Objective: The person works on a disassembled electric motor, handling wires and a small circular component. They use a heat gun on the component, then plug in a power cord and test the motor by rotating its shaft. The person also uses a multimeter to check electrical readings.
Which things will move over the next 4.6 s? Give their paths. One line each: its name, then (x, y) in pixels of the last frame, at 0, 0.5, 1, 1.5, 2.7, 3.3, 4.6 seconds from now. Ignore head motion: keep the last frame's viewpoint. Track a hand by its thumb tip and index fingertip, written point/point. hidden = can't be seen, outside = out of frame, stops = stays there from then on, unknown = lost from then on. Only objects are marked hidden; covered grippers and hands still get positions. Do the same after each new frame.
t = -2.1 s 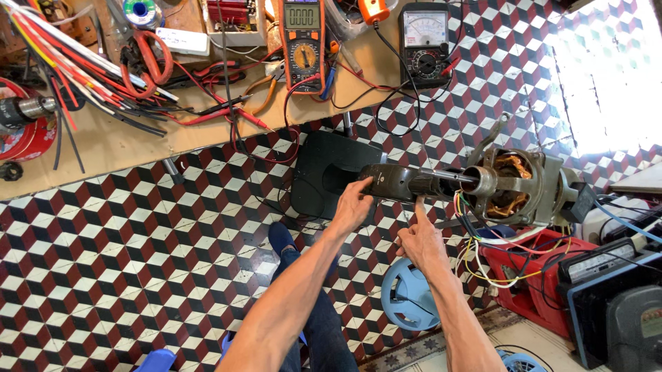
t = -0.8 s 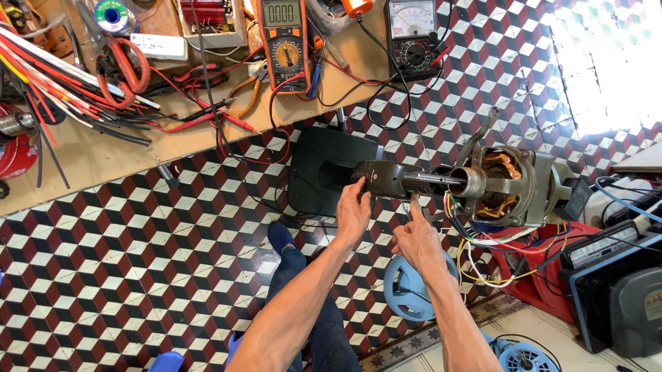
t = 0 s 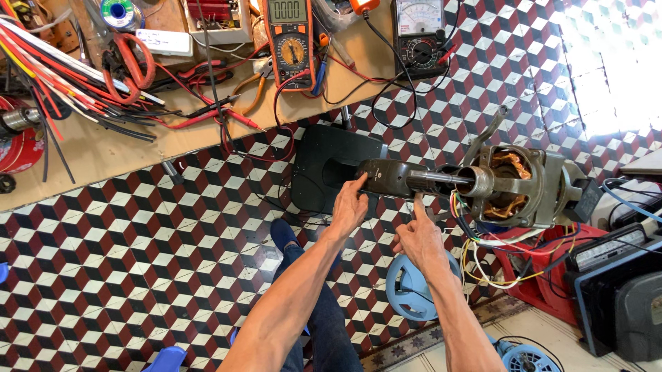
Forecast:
left hand: (363, 195)/(364, 175) (367, 209)/(365, 193) (292, 277)/(287, 281) (295, 183)/(289, 194) (307, 198)/(312, 178) (339, 186)/(340, 166) (304, 210)/(304, 183)
right hand: (401, 229)/(422, 187) (401, 236)/(422, 192) (380, 336)/(386, 311) (363, 313)/(378, 296) (277, 293)/(292, 278) (282, 298)/(292, 289) (300, 309)/(310, 296)

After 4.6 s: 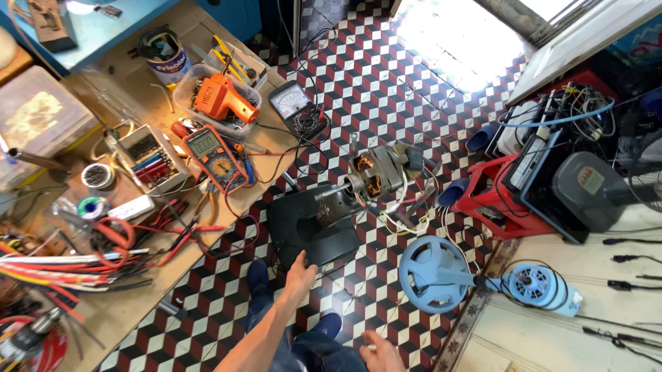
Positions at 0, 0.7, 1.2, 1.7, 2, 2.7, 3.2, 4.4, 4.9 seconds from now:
left hand: (313, 268)/(301, 250) (279, 314)/(259, 294) (272, 333)/(251, 313) (279, 332)/(263, 311) (281, 334)/(265, 313) (285, 334)/(271, 315) (296, 324)/(290, 308) (402, 192)/(368, 155) (392, 193)/(362, 159)
right hand: (362, 347)/(364, 332) (393, 347)/(392, 331) (402, 351)/(399, 338) (399, 353)/(396, 340) (398, 347)/(396, 333) (398, 344)/(396, 330) (393, 348)/(390, 335) (360, 348)/(362, 337) (363, 353)/(364, 341)

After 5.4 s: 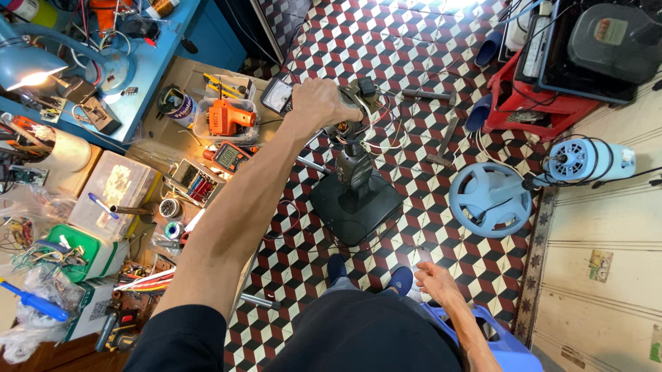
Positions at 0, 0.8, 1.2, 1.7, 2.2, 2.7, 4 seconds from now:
black stand fan with exposed motor: (345, 116) (327, 119) (323, 118) (320, 115) (321, 118) (340, 114) (369, 66)
left hand: (357, 118)/(328, 106) (341, 116)/(305, 119) (332, 129)/(310, 98) (333, 120)/(301, 115) (332, 125)/(300, 118) (354, 121)/(318, 105) (357, 67)/(313, 52)
right hand: (417, 273)/(418, 265) (421, 275)/(421, 267) (422, 282)/(422, 274) (426, 282)/(426, 274) (424, 286)/(423, 278) (433, 137)/(415, 142) (379, 57)/(360, 84)

